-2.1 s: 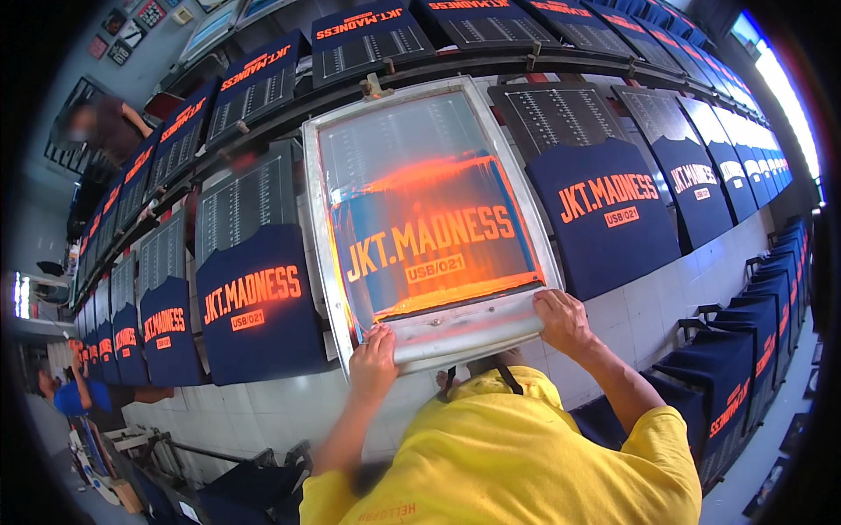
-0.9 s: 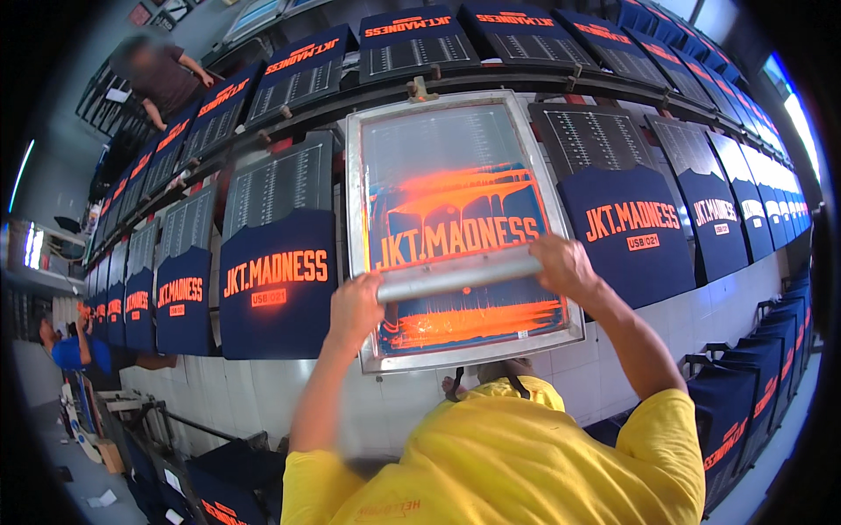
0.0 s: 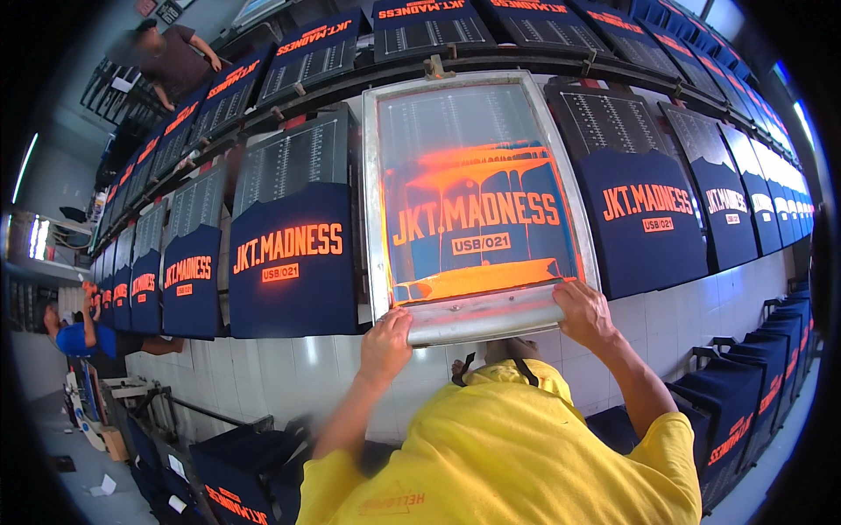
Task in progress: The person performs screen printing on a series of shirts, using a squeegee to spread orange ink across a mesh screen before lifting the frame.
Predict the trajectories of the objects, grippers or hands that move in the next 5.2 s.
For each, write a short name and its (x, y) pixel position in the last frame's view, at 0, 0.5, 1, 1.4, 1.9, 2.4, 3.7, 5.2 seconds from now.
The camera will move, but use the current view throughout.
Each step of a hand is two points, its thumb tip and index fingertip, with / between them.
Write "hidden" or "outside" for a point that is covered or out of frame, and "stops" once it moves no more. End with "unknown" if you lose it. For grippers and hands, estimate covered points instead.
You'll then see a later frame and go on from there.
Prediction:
metal squeegee: (481, 315) (471, 249) (462, 180) (458, 159) (489, 286) (487, 320) stops
left hand: (398, 332)/(408, 319) (388, 272)/(398, 257) (377, 198)/(386, 188) (372, 179)/(379, 172) (395, 303)/(405, 286) (412, 349)/(417, 327) (362, 298)/(364, 310) (366, 291)/(366, 304)
right hand: (565, 310)/(561, 300) (551, 251)/(547, 242) (535, 176)/(531, 171) (545, 153)/(538, 145) (573, 283)/(571, 273) (542, 342)/(554, 312) (584, 275)/(584, 272) (588, 269)/(588, 265)

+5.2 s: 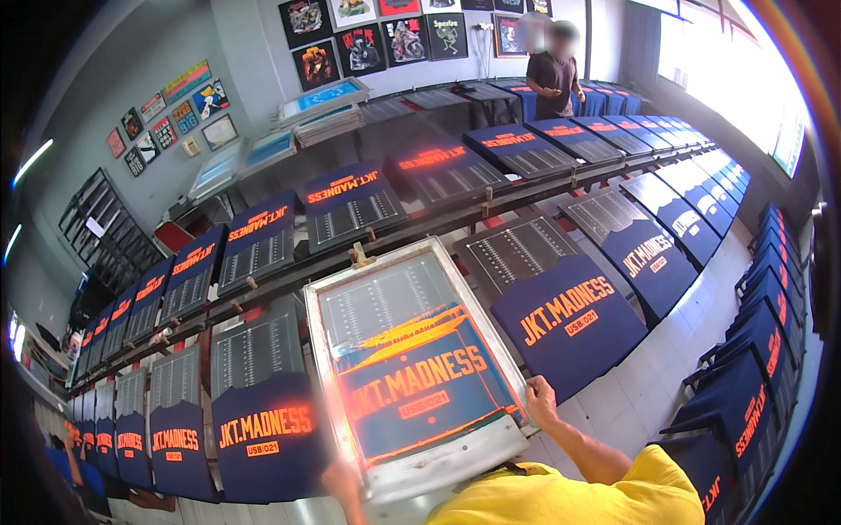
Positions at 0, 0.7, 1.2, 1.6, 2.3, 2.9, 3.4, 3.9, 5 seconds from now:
aluminum mesh printing screen: (411, 357) (412, 357) (410, 356) (411, 356) (411, 357) (408, 362) (406, 363) (461, 331) (557, 293)
metal squeegee: (444, 459) (444, 459) (444, 459) (444, 459) (444, 459) (444, 459) (445, 460) (518, 436) (600, 372)
left hand: (339, 456)/(342, 466) (340, 456)/(342, 464) (340, 455)/(343, 465) (340, 454)/(343, 465) (339, 455)/(342, 464) (339, 455)/(345, 467) (335, 458)/(342, 468) (383, 459)/(392, 471) (510, 391)/(513, 403)
right hand: (530, 387)/(529, 384) (529, 387)/(529, 385) (530, 387)/(530, 384) (530, 387)/(530, 385) (531, 388)/(530, 384) (533, 384)/(530, 383) (528, 385)/(525, 396) (573, 351)/(569, 361) (633, 308)/(633, 319)

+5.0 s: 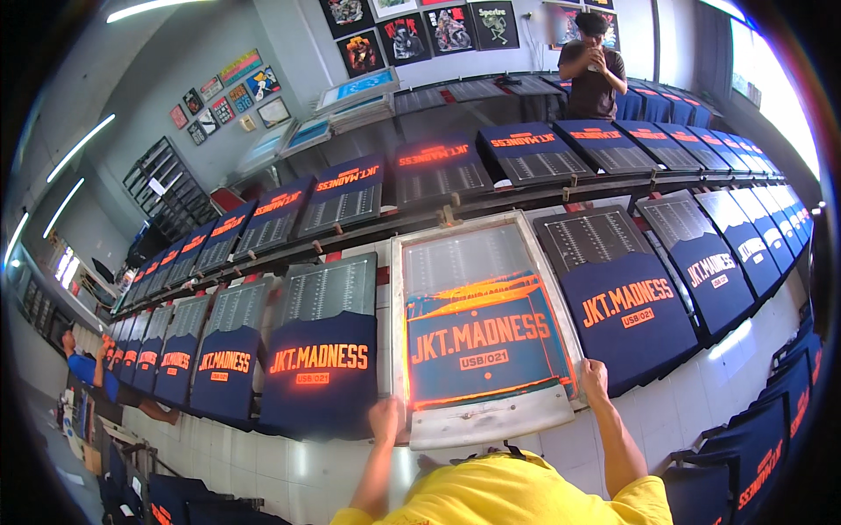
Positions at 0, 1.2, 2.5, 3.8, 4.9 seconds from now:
metal squeegee: (491, 419) hidden (486, 424) (489, 403) (483, 300)
left hand: (393, 398)/(396, 409) (388, 397)/(391, 404) (388, 403)/(389, 410) (480, 444)/(490, 449) (491, 438)/(496, 455)
right hand: (585, 360)/(584, 372) (557, 373)/(571, 367) (581, 365)/(578, 368) (516, 409)/(507, 395) (504, 302)/(502, 292)

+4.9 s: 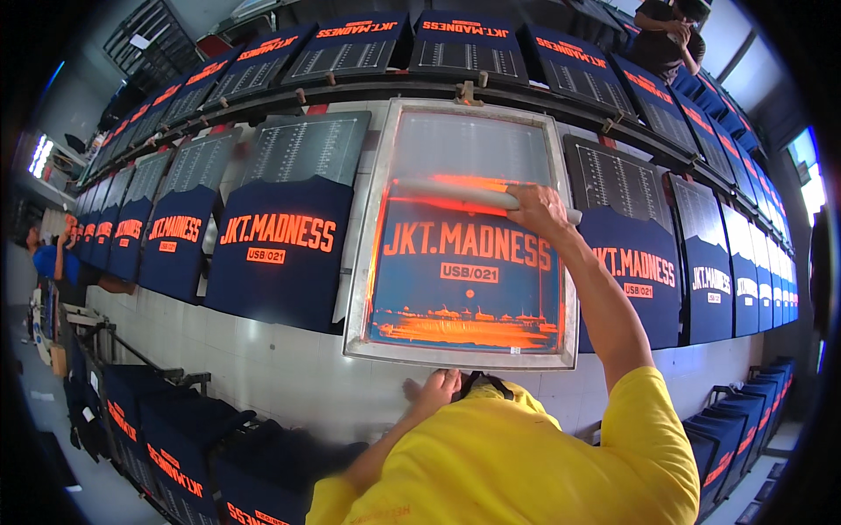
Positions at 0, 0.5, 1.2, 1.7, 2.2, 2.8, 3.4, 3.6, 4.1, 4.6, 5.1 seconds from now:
metal squeegee: (484, 199) (474, 322) (467, 218) (473, 314) (474, 335) (472, 344) (470, 345) (470, 345) (470, 345) (466, 343) (470, 329)
left hand: (454, 366)/(455, 385) (460, 364)/(459, 382) (461, 362)/(460, 380) (457, 360)/(458, 378) (454, 369)/(453, 371) (449, 371)/(448, 375) (349, 330)/(352, 331) (346, 317)/(342, 312) (343, 315)/(346, 322) (382, 354)/(378, 330) (392, 335)/(402, 315)
right hand: (513, 212)/(514, 200) (502, 331)/(505, 318) (489, 235)/(490, 223) (502, 326)/(504, 313) (505, 350)/(506, 335) (495, 369)/(497, 349) (568, 329)/(573, 316) (567, 320)/(567, 312) (568, 320)/(569, 313) (545, 371)/(543, 344) (548, 347)/(548, 333)

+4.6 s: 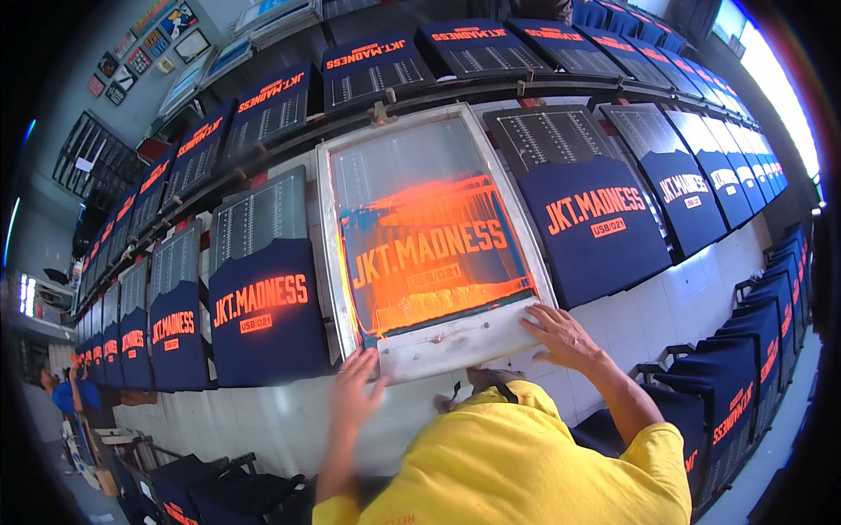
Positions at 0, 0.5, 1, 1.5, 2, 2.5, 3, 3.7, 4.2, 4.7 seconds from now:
metal squeegee: (460, 341) (461, 326) (456, 313) (432, 228) (441, 293) (449, 336) (421, 245) (406, 179) (448, 317) (452, 346)
left hand: (380, 375)/(369, 355) (385, 355)/(388, 334) (380, 329)/(385, 314) (363, 246)/(365, 237) (356, 317)/(363, 302) (366, 349)/(373, 336) (347, 257)/(353, 246) (322, 209)/(328, 204) (366, 343)/(371, 329) (389, 382)/(388, 355)
right hand: (541, 340)/(528, 316) (536, 317)/(531, 304) (528, 286)/(523, 278) (497, 199)/(494, 195) (518, 277)/(509, 267) (518, 308)/(511, 300) (491, 226)/(486, 215) (491, 162)/(484, 156) (527, 305)/(521, 293) (514, 355)/(516, 324)

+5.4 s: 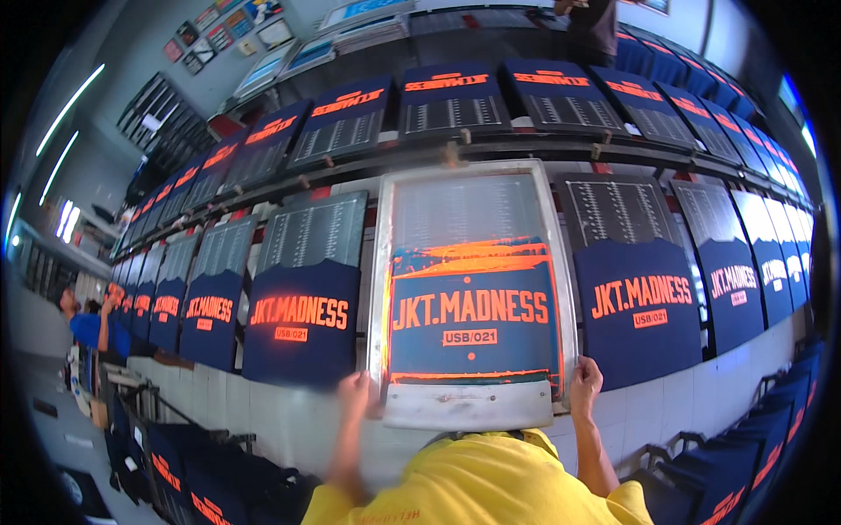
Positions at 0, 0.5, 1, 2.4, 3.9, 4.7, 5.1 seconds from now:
aluminum mesh printing screen: (470, 289) (466, 291) (468, 287) (636, 284) (632, 282) (642, 284) (642, 284)
metal squeegee: (468, 404) (467, 404) (468, 399) (630, 385) (619, 382) (628, 358) (635, 323)
left hand: (367, 373)/(365, 378) (367, 368)/(369, 373) (359, 364)/(364, 369) (549, 368)/(545, 375) (543, 359)/(532, 373) (600, 413)/(601, 428) (628, 396)/(631, 406)
right hand: (580, 365)/(578, 359) (580, 363)/(578, 356) (577, 358)/(575, 350) (704, 337)/(701, 329) (696, 329)/(694, 323) (667, 375)/(665, 359) (666, 335)/(672, 323)

